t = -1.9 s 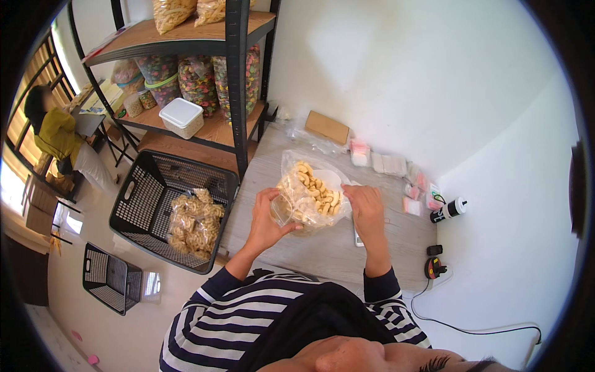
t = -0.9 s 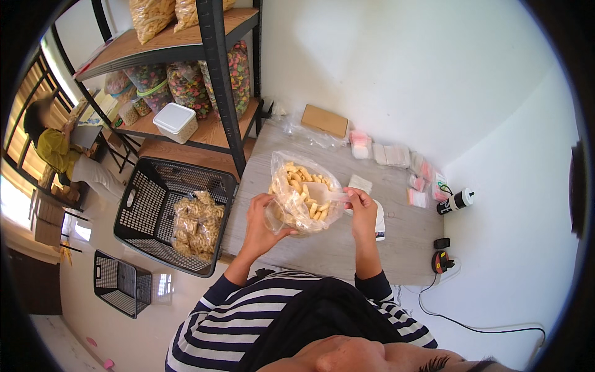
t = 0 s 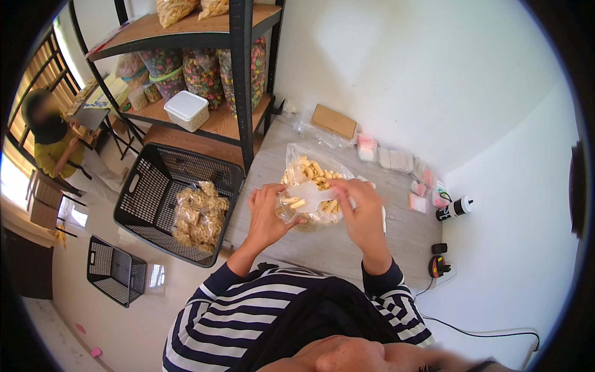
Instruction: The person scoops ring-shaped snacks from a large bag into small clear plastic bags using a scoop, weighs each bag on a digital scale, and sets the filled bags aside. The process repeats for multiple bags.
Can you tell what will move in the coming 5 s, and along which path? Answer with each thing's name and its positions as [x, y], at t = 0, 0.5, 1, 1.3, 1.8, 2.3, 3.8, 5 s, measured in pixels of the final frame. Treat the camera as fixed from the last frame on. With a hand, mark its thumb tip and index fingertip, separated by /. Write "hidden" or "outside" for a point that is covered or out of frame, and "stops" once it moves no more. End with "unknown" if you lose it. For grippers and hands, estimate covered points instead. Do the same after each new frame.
translucent plastic scoop: [308, 196] [336, 171] [329, 184] [324, 190] [329, 184] [329, 184] [326, 185] [347, 179]
right hand: [336, 191]/[331, 184] [355, 186]/[351, 180] [356, 186]/[352, 183] [353, 188]/[348, 185] [361, 179]/[355, 178] [362, 169]/[356, 167] [352, 192]/[347, 188] [378, 182]/[372, 179]

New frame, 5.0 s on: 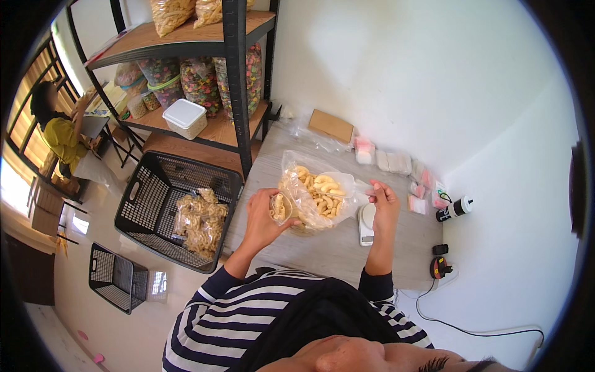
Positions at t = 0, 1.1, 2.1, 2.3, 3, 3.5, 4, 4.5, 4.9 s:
translucent plastic scoop: [344, 183] [325, 190] [303, 206] [303, 205] [312, 201] [318, 187] stops
small clear plastic snack bag: [280, 207] [271, 211] [284, 218] [284, 219] [292, 223] [297, 230] [309, 239] [353, 236] [375, 235]
left hand: [299, 223]/[278, 192] [288, 234]/[281, 196] [272, 221]/[291, 197] [269, 221]/[288, 195] [299, 245]/[299, 204] [304, 246]/[305, 219] [313, 256]/[317, 225] [356, 254]/[359, 228] [378, 252]/[379, 230]
right hand: [375, 185]/[369, 182] [355, 196]/[352, 188] [305, 219]/[307, 215] [305, 220]/[307, 216] [314, 224]/[316, 211] [324, 200]/[327, 187] [321, 231]/[321, 224] [372, 225]/[372, 215] [393, 225]/[390, 218]

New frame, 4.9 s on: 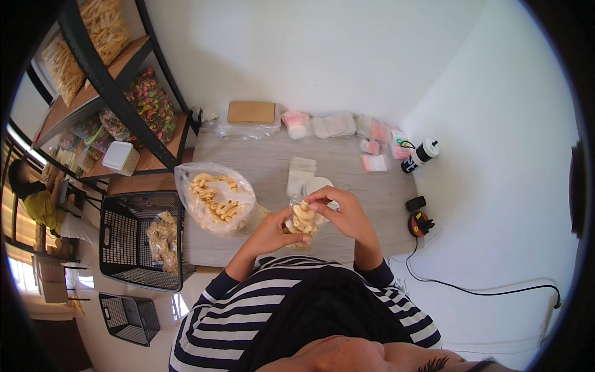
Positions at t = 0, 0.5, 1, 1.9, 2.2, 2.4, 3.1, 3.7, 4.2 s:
small clear plastic snack bag: [302, 220] [325, 192] [320, 193] [319, 193] [322, 188] [328, 184] [228, 254] [207, 262] [202, 247]
left hand: [308, 239]/[307, 212] [297, 213]/[289, 193] [290, 227]/[284, 215] [294, 228]/[289, 217] [295, 233]/[289, 219] [297, 234]/[290, 213] [211, 255]/[218, 239] [195, 288]/[207, 231] [190, 273]/[207, 215]
right hand: [313, 207]/[308, 199] [340, 175]/[340, 173] [338, 184]/[340, 182] [342, 193]/[341, 194] [342, 190]/[341, 185] [341, 189]/[339, 184] [245, 243]/[240, 239] [228, 252]/[226, 250] [250, 203]/[254, 185]

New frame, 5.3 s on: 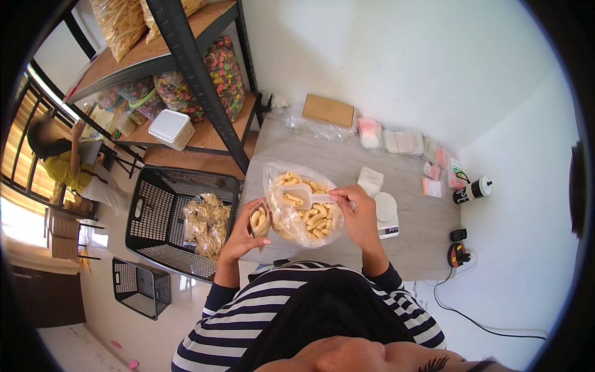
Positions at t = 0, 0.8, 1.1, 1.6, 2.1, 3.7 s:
translucent plastic scoop: [301, 196] [301, 195] [288, 211] [303, 197] [295, 196] [295, 196]
small clear plastic snack bag: [259, 222] [271, 208] [275, 208] [264, 215] [292, 238] [374, 209]
left hand: [273, 244]/[261, 198] [297, 230]/[257, 194] [298, 230]/[254, 195] [273, 257]/[259, 198] [271, 256]/[304, 225] [219, 161]/[219, 153]
right hand: [332, 200]/[329, 195] [348, 214]/[348, 207] [336, 238]/[334, 237] [336, 212]/[335, 200] [318, 241]/[319, 236] [410, 230]/[409, 230]

